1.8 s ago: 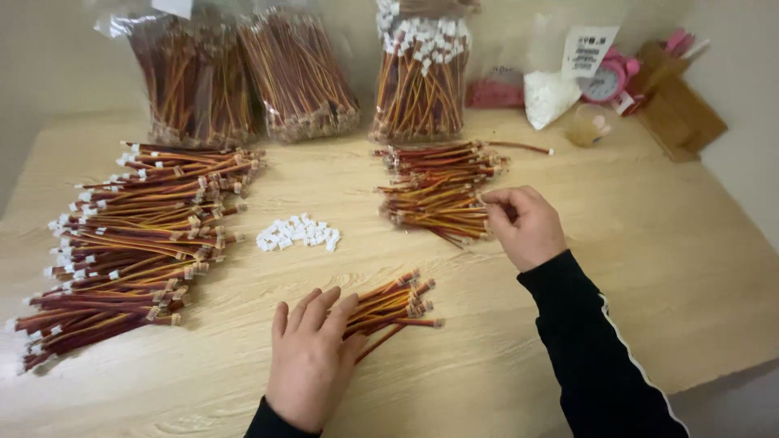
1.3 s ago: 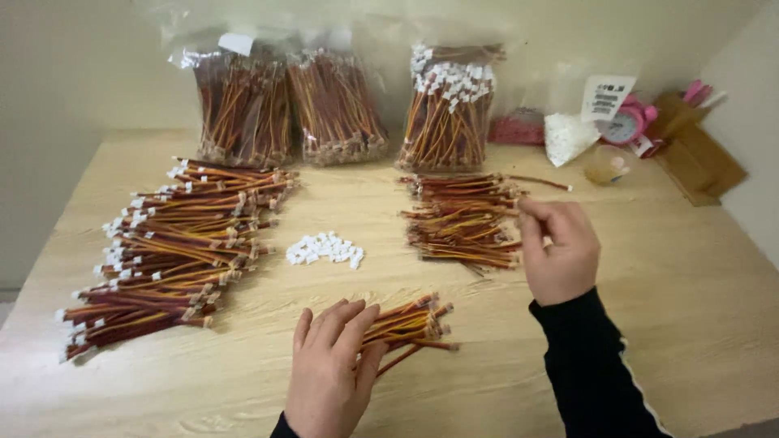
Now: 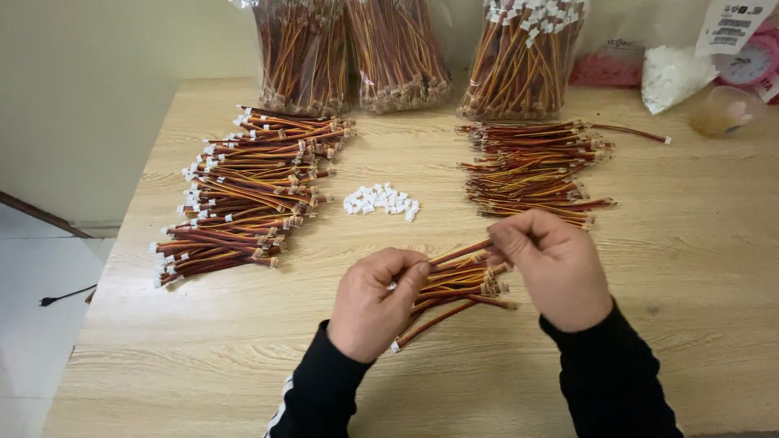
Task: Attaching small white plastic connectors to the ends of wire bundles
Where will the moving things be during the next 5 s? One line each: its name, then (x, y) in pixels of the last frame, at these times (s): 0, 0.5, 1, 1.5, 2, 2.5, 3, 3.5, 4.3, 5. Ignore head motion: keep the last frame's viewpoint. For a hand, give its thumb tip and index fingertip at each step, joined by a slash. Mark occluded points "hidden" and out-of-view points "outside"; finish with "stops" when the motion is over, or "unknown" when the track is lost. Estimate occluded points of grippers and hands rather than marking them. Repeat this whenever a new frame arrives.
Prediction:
red and orange wire bundle: (460, 253) (461, 244) (458, 268) (467, 268) (466, 266) (473, 265) (472, 262) (473, 261) (487, 252) (492, 254)
left hand: (423, 267)/(428, 268) (403, 266)/(409, 267) (421, 277)/(418, 284) (416, 271)/(418, 269) (408, 266)/(414, 260) (416, 267)/(422, 269) (406, 268)/(412, 247) (415, 287)/(422, 252) (409, 234)/(397, 221) (404, 229)/(394, 221)
right hand: (497, 229)/(492, 236) (515, 217)/(526, 197) (450, 275)/(454, 277) (431, 265)/(437, 272) (444, 258)/(452, 266) (436, 263)/(442, 269) (447, 258)/(451, 267) (442, 259)/(447, 269) (464, 248)/(465, 257) (465, 250)/(464, 258)

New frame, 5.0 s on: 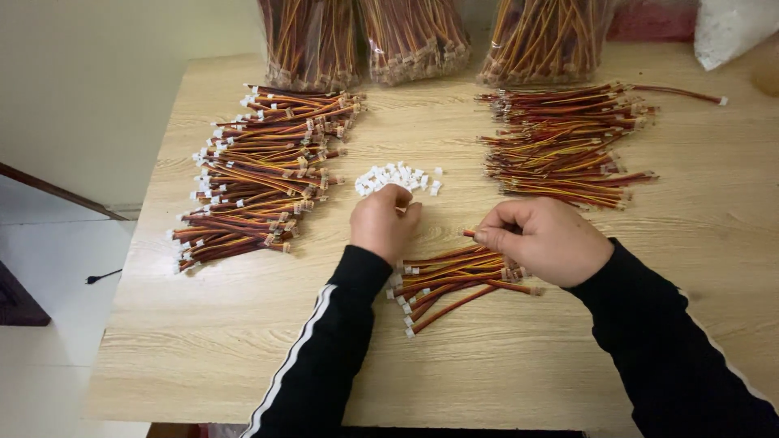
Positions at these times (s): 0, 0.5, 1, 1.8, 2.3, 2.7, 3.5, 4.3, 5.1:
red and orange wire bundle: (511, 238) (488, 262) (474, 273) (476, 272) (477, 268) (478, 268) (478, 267) (480, 267) (484, 267)
left hand: (418, 210)/(408, 201) (412, 262)/(414, 249) (413, 272)/(419, 256) (416, 274)/(418, 257) (417, 270)/(418, 256) (418, 268)/(420, 255) (420, 268)/(424, 254) (423, 269)/(428, 258) (424, 265)/(424, 250)
right hand: (481, 234)/(481, 242) (458, 263)/(463, 269) (448, 273)/(453, 283) (449, 268)/(455, 279) (446, 271)/(455, 276) (447, 266)/(454, 272) (446, 268)/(451, 269) (447, 261)/(456, 269) (449, 259)/(462, 268)

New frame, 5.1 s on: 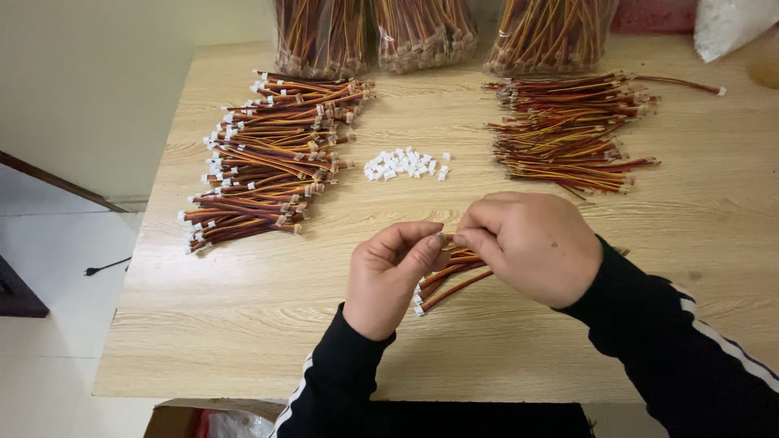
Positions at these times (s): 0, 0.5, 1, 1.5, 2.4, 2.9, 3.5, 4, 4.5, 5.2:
red and orange wire bundle: (497, 241) (495, 241) (493, 241) (495, 241) (488, 239) (488, 241) (462, 235) (466, 232) (478, 229) (478, 229)
red and orange wire bundle: hidden hidden hidden hidden hidden hidden (570, 170) (568, 157) (500, 180) (500, 221)
small white plastic connector: (439, 237) (437, 236) (439, 238) (442, 241) (430, 236) (420, 236) (411, 236) (415, 236) hidden hidden
left hand: (437, 241)/(437, 227) (431, 237)/(436, 224) (433, 241)/(437, 229) (436, 247)/(439, 234) (423, 238)/(430, 226) (427, 241)/(433, 230) (407, 236)/(407, 230) (414, 245)/(411, 228) (476, 233)/(457, 188) (474, 233)/(485, 225)
right hand: (463, 233)/(476, 241) (460, 237)/(468, 244) (459, 237)/(463, 243) (457, 237)/(461, 242) (452, 235)/(456, 246) (445, 230)/(454, 239) (613, 187)/(619, 176) (622, 163)/(624, 166) (550, 165)/(547, 162) (482, 217)/(481, 217)

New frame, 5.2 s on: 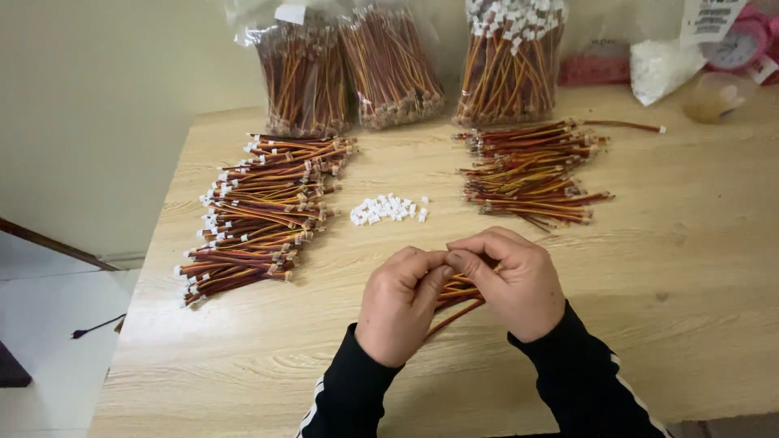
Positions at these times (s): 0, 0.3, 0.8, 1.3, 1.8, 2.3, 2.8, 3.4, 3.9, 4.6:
red and orange wire bundle: (469, 257) (463, 257) (457, 251) (468, 270) (475, 268) (469, 266) (474, 264) (492, 252) (501, 245) (480, 270)
left hand: (445, 269)/(455, 261) (425, 268)/(428, 268) (399, 272)/(405, 276) (415, 277)/(412, 277) (418, 272)/(418, 277) (404, 266)/(411, 258) (418, 283)/(423, 254) (426, 234)/(414, 225) (423, 220)/(413, 219) (418, 281)/(415, 273)
right hand: (451, 254)/(450, 255) (495, 239)/(490, 243) (504, 224)/(505, 210) (435, 270)/(440, 274) (433, 266)/(436, 272) (440, 267)/(445, 276) (438, 264)/(444, 272) (464, 241)/(463, 249) (474, 237)/(475, 246) (451, 269)/(451, 279)

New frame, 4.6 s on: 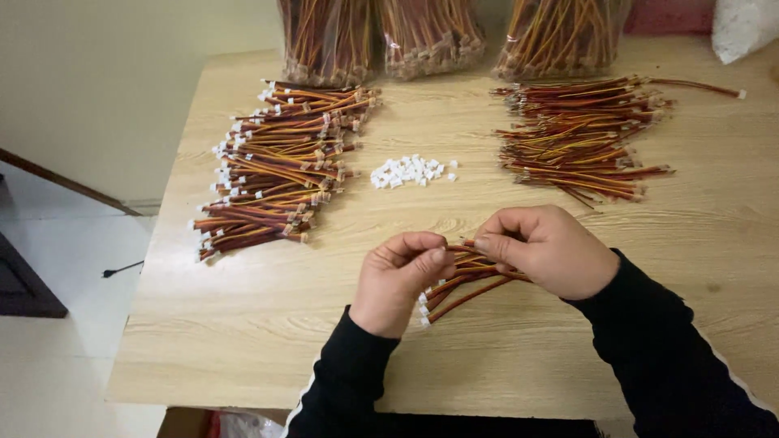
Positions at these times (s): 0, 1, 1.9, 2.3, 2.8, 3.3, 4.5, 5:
red and orange wire bundle: (514, 247) (499, 268) (499, 264) (500, 261) (506, 260) (501, 257) (498, 253) (490, 242)
small white plastic connector: (443, 249) (441, 265) (442, 262) (441, 257) (446, 254) (440, 254) (435, 246) (430, 246)
left hand: (443, 254)/(439, 245) (438, 272)/(440, 255) (441, 268)/(441, 252) (437, 264)/(439, 248) (438, 259)/(440, 244) (434, 258)/(439, 241) (432, 252)/(436, 236) (430, 245)/(433, 238)
right hand: (481, 244)/(480, 255) (470, 264)/(476, 277) (468, 260)/(478, 268) (466, 254)/(476, 260) (465, 253)/(472, 260) (462, 252)/(471, 260) (453, 246)/(458, 254) (449, 236)/(457, 244)

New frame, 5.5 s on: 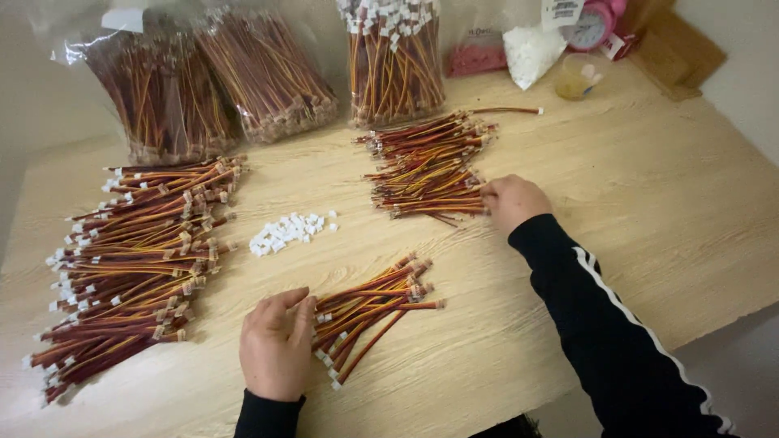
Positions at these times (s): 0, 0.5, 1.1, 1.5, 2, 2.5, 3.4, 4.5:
red and orange wire bundle: (363, 288) (361, 290) (364, 291) (339, 313) stops
red and orange wire bundle: hidden (436, 198) (451, 176) (386, 240) (378, 287) (374, 278) (372, 294) (386, 270)
left hand: (309, 302)/(306, 297) (308, 315)/(306, 304) (313, 319)/(312, 305) (348, 314)/(316, 277) (354, 315)/(364, 301) (308, 322)/(316, 327) (316, 319)/(319, 324) (320, 277)/(329, 274)
right hand: (490, 197)/(483, 199) (477, 205)/(479, 201) (499, 156)/(502, 150) (437, 214)/(437, 200) (360, 300)/(355, 293) (430, 237)/(433, 243) (348, 303)/(357, 305) (360, 275)/(364, 279)

